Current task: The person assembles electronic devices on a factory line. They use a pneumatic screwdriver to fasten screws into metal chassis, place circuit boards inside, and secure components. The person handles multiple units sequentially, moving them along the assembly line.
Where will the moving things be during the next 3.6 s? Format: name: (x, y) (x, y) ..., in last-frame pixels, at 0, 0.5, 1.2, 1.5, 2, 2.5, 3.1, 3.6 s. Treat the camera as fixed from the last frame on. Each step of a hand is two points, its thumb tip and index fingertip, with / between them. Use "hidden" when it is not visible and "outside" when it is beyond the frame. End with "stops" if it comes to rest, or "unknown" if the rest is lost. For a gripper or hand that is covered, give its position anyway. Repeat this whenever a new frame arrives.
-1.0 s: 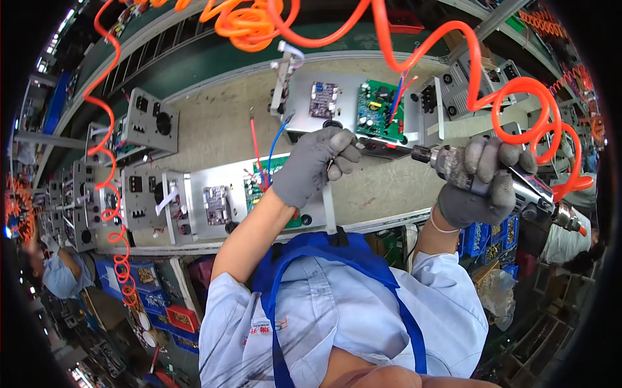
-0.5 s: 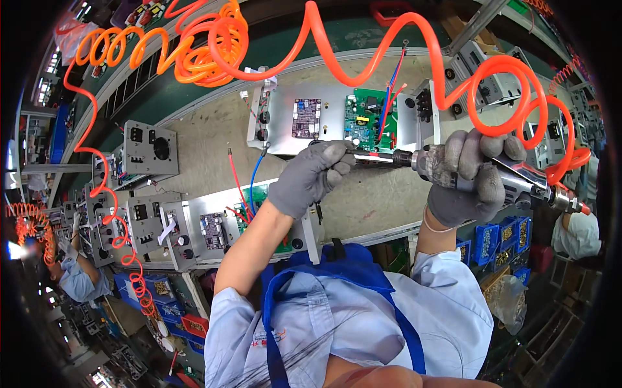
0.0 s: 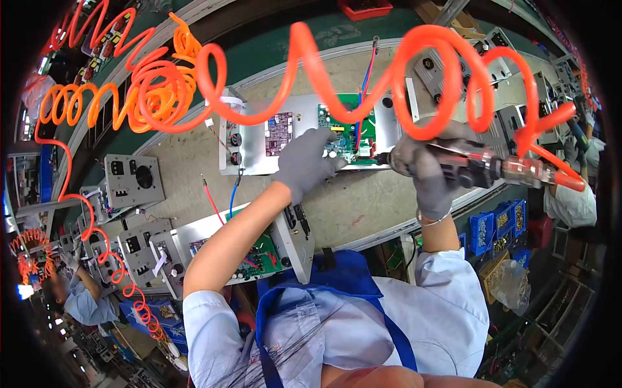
pneumatic screwdriver: (462, 165) (412, 139) (481, 159) (478, 157) (467, 143) (434, 106) (383, 82) (391, 83)
left hand: (340, 163)/(330, 140) (335, 166)/(332, 155) (318, 141)/(332, 138) (309, 142)/(325, 145) (307, 131)/(324, 149) (332, 130)/(317, 130) (347, 152)/(318, 135) (346, 151)/(318, 134)
right hand: (416, 155)/(429, 129) (368, 138)/(369, 114) (480, 152)/(479, 103) (473, 151)/(477, 98) (464, 135)/(455, 87) (394, 90)/(401, 61) (348, 82)/(350, 66) (353, 83)/(358, 65)

